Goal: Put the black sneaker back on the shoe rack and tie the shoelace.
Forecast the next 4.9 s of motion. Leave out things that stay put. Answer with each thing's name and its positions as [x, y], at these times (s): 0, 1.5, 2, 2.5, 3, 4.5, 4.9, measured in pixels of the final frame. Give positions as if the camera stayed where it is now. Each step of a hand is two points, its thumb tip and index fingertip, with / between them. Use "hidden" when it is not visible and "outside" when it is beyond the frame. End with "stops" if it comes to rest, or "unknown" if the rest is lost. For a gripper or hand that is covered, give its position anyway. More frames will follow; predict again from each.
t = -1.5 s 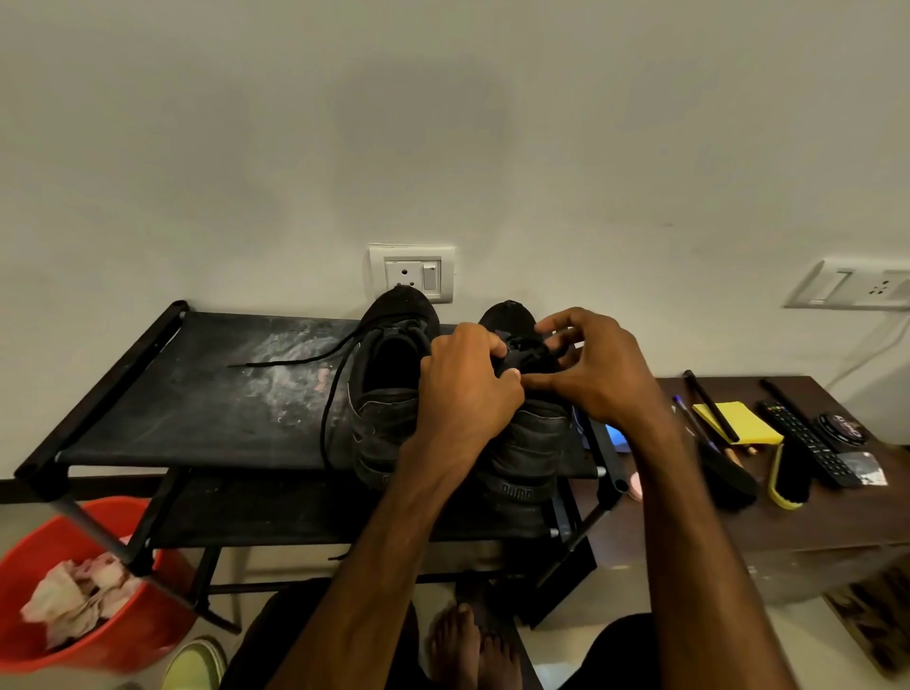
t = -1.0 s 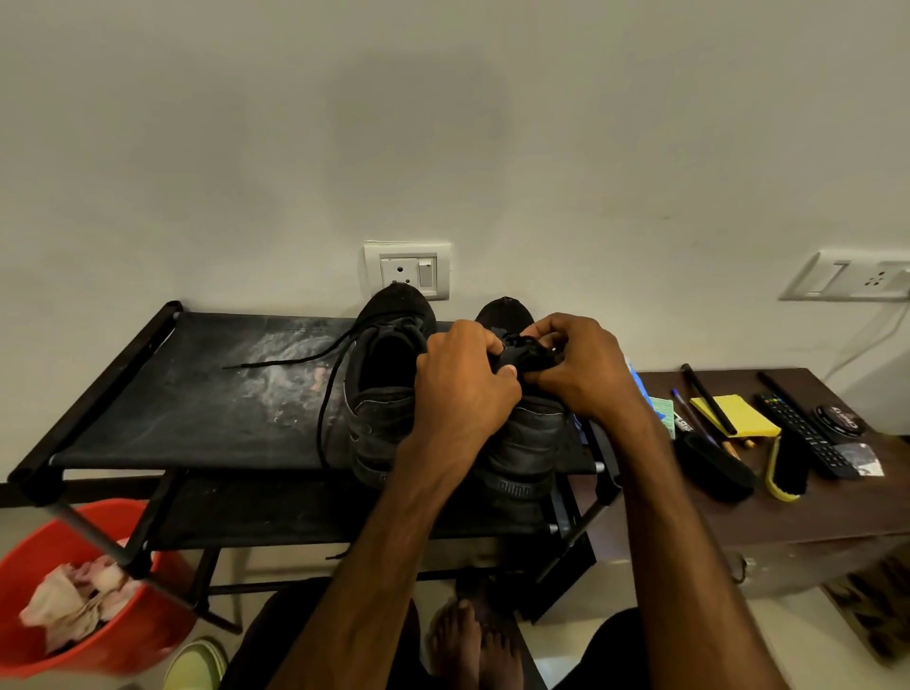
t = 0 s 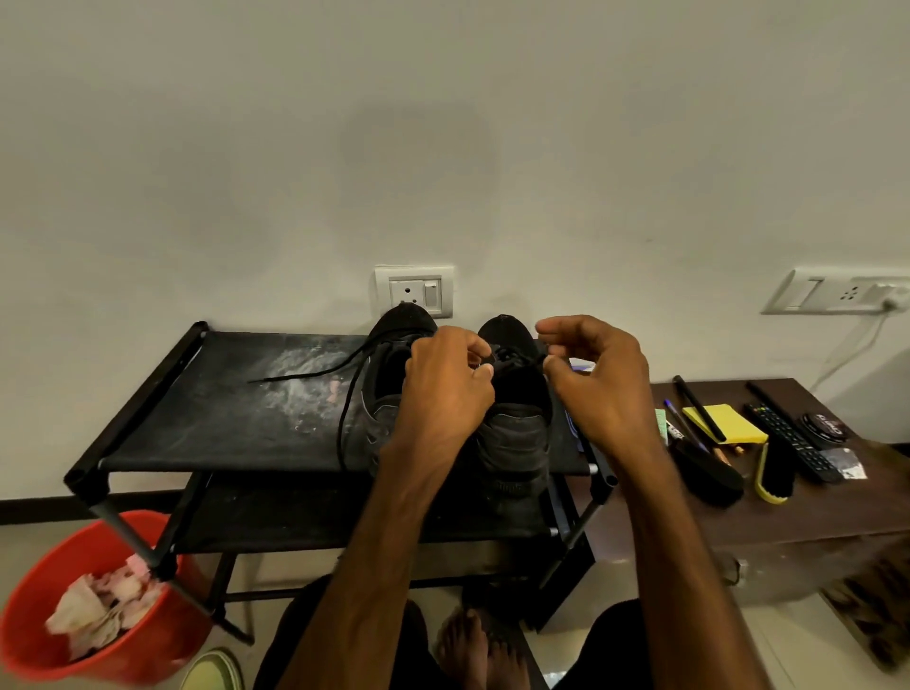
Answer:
black shoelace: [357, 357] [400, 338] [400, 341] [392, 292] [391, 221] [419, 88] [413, 92]
left hand: [486, 362]/[486, 347] [381, 341]/[379, 356] [366, 356]/[370, 368] [333, 275]/[360, 311] [341, 144]/[354, 151] outside outside
right hand: [557, 358]/[542, 325] [422, 337]/[424, 315] [429, 326]/[433, 318] [420, 287]/[414, 296] [421, 130]/[413, 160] outside outside

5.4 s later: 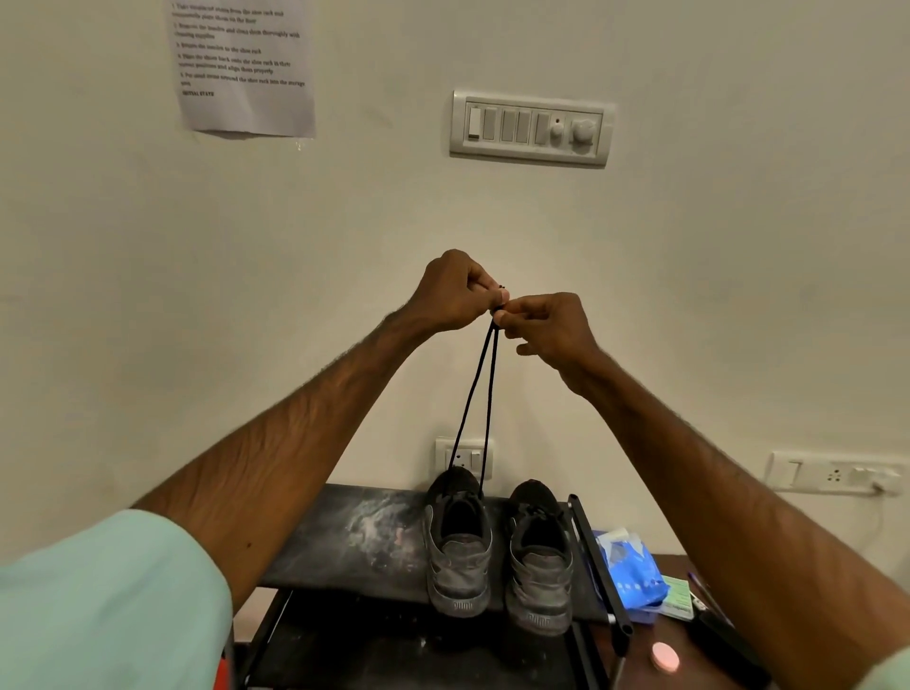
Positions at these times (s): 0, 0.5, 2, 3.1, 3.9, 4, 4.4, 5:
black shoelace: [485, 367] [484, 377] [459, 501] [464, 493] stops
left hand: [502, 295]/[494, 300] [498, 293]/[495, 297] [450, 523]/[454, 495] [445, 494]/[459, 489] [442, 491]/[450, 493] [440, 489]/[451, 488] [450, 496]/[456, 495] [444, 487]/[447, 495]
right hand: [498, 315]/[497, 316] [494, 328]/[494, 327] [476, 511]/[471, 500] [478, 494]/[472, 501] [469, 498]/[461, 497] [470, 496]/[463, 498] [483, 489]/[472, 494] [470, 492]/[460, 490]

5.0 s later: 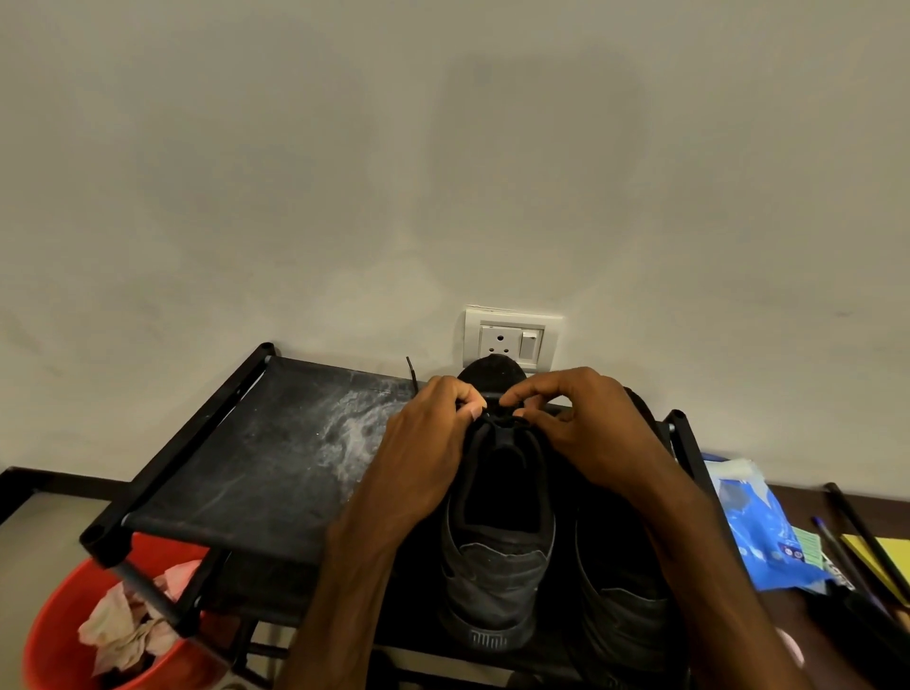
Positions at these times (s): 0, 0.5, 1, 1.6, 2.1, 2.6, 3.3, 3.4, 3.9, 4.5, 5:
black shoelace: [498, 408] [495, 404] [498, 402] [499, 407] [499, 407] [501, 434] [404, 380] stops
left hand: [472, 399]/[477, 410] [471, 396]/[478, 377] [469, 396]/[474, 403] [475, 394]/[482, 398] [477, 395]/[484, 401] [497, 484]/[499, 421] [464, 466]/[493, 406] [464, 467]/[493, 409] [482, 423]/[479, 406] [469, 409]/[459, 407] [464, 408]/[450, 407]
right hand: [517, 411]/[500, 409] [524, 411]/[514, 412] [530, 400]/[516, 392] [520, 409]/[507, 407] [526, 396]/[518, 403] [507, 489]/[513, 456] [518, 418]/[521, 406] [521, 415]/[524, 403] [491, 485]/[505, 421] [514, 412]/[520, 408] [481, 459]/[507, 414]

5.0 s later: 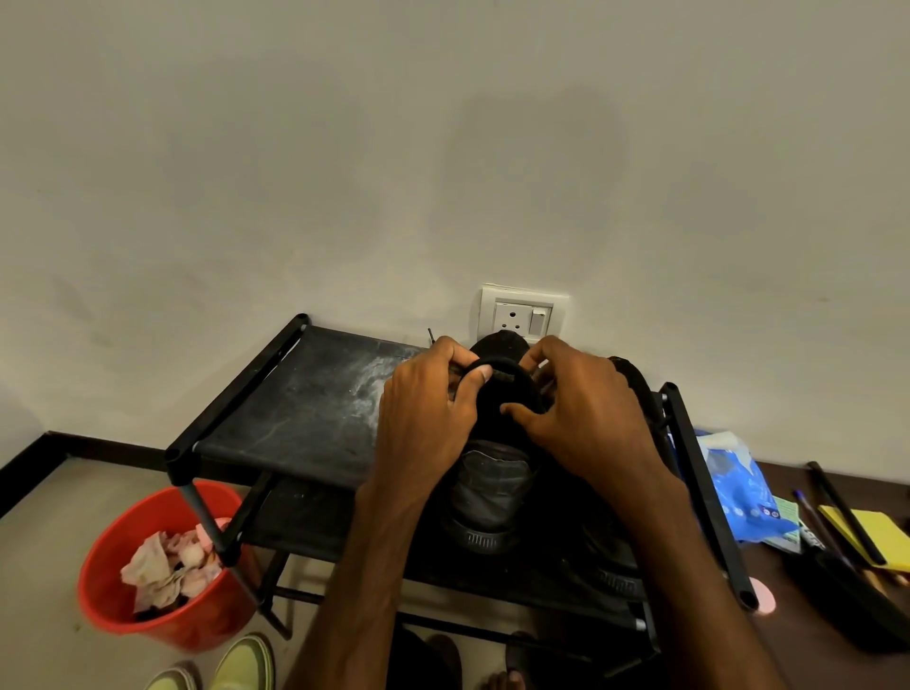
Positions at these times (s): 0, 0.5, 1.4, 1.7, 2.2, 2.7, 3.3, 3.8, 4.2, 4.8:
black shoelace: [432, 337] [432, 337] [432, 337] [510, 373] [508, 372] [504, 374] [508, 374] [502, 373] [499, 374] [507, 375]
left hand: [484, 363]/[472, 363] [481, 361]/[472, 360] [495, 409]/[486, 363] [469, 375]/[486, 377] [468, 374]/[475, 377] [445, 363]/[456, 371] [473, 380]/[475, 366] [459, 387]/[479, 371] [473, 376]/[486, 362] [474, 383]/[483, 382]
right hand: [498, 406]/[521, 369] [520, 380]/[523, 378] [508, 419]/[526, 377] [567, 394]/[539, 405] [552, 386]/[546, 391] [566, 381]/[554, 396] [562, 401]/[545, 370] [551, 402]/[522, 359] [547, 407]/[516, 382] [549, 393]/[533, 390]

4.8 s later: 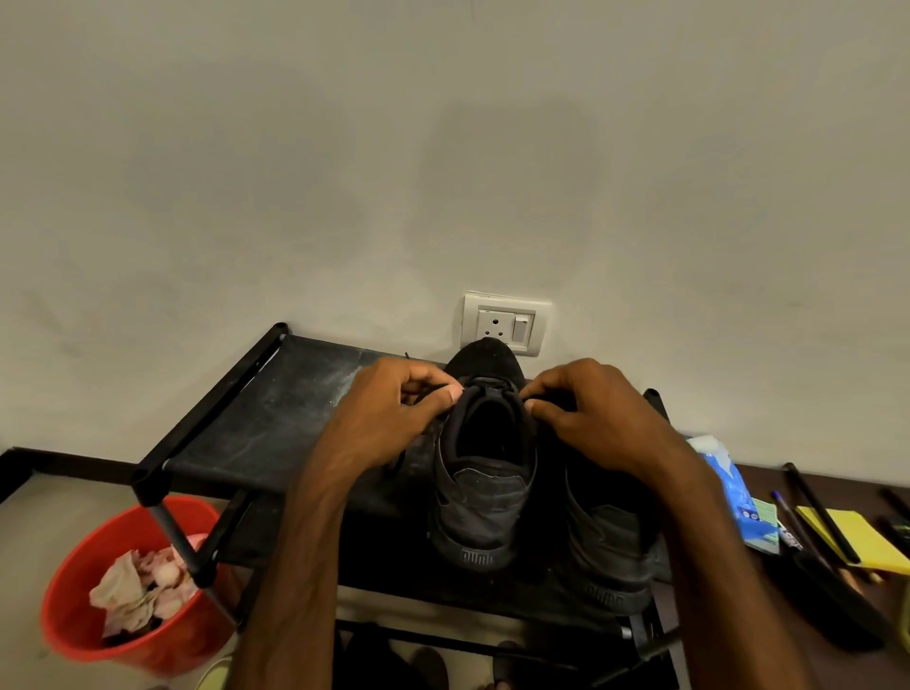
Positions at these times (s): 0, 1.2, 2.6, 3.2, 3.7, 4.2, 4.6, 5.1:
black shoelace: [489, 384] [477, 378] [563, 152] [603, 96] [638, 86] [617, 113] [570, 187] [519, 277]
left hand: [456, 393]/[465, 391] [434, 331]/[448, 372] outside outside outside outside outside [426, 280]/[387, 264]
right hand: [530, 401]/[515, 399] [520, 373]/[534, 404] [615, 31]/outside outside outside [628, 5]/[620, 43] [565, 221]/[540, 243] [537, 301]/[535, 307]

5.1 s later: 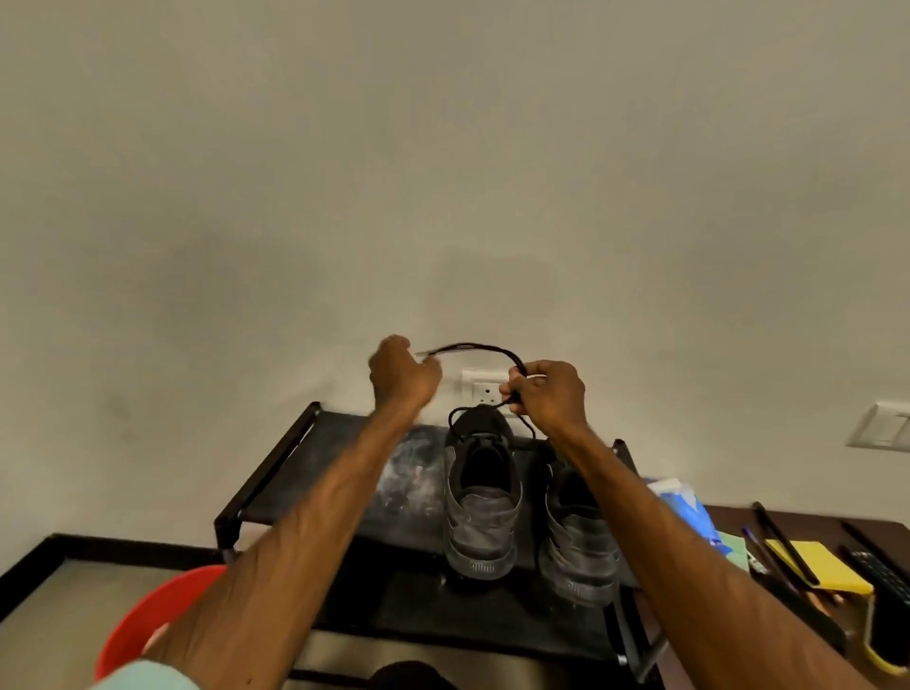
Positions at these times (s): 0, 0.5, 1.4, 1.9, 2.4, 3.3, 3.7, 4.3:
black shoelace: [502, 354] [495, 428] [488, 429] [490, 432] [479, 395] [498, 300] [509, 277] [504, 266]
left hand: [435, 360]/[406, 350] [480, 421]/[468, 411] [486, 447]/[482, 423] [480, 438]/[477, 434] [476, 371]/[474, 378] [528, 222]/[511, 234] [538, 183]/[526, 182] [506, 128]/[492, 139]
right hand: [515, 371]/[515, 376] [523, 417]/[510, 408] [481, 443]/[493, 437] [496, 456]/[510, 450] [520, 406]/[513, 409] [503, 252]/[513, 262] [512, 215]/[499, 226] [500, 226]/[487, 241]

